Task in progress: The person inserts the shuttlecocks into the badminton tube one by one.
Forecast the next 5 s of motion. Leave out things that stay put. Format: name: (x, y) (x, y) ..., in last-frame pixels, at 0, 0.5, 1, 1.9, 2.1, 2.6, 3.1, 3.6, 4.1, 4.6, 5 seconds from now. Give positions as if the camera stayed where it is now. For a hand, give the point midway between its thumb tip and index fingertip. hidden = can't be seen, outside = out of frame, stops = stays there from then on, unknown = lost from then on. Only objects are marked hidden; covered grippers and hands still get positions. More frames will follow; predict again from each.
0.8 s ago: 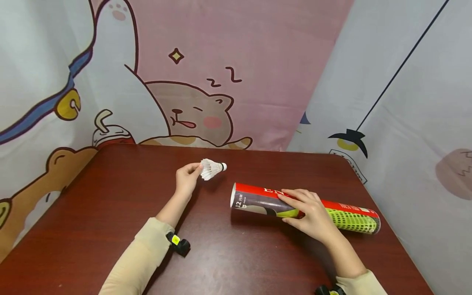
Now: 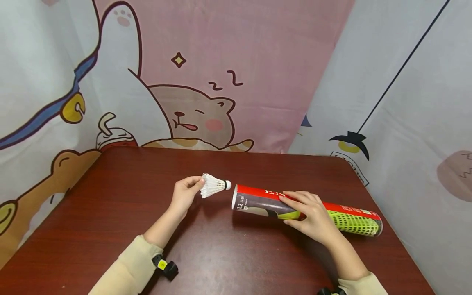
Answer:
white feather shuttlecock: (215, 185) (219, 194) (223, 198) (231, 198) (232, 198) (234, 197) (236, 196) hidden hidden hidden hidden
left hand: (210, 181) (215, 189) (220, 192) (232, 194) (234, 193) (238, 191) (244, 190) (246, 192) (244, 189) (243, 186) (235, 183)

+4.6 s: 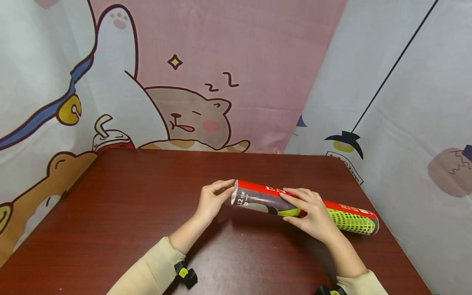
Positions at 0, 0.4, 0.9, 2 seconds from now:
left hand: (240, 185) (232, 183) (219, 182) (200, 184)
right hand: (287, 208) (287, 207) (288, 198) (289, 196)

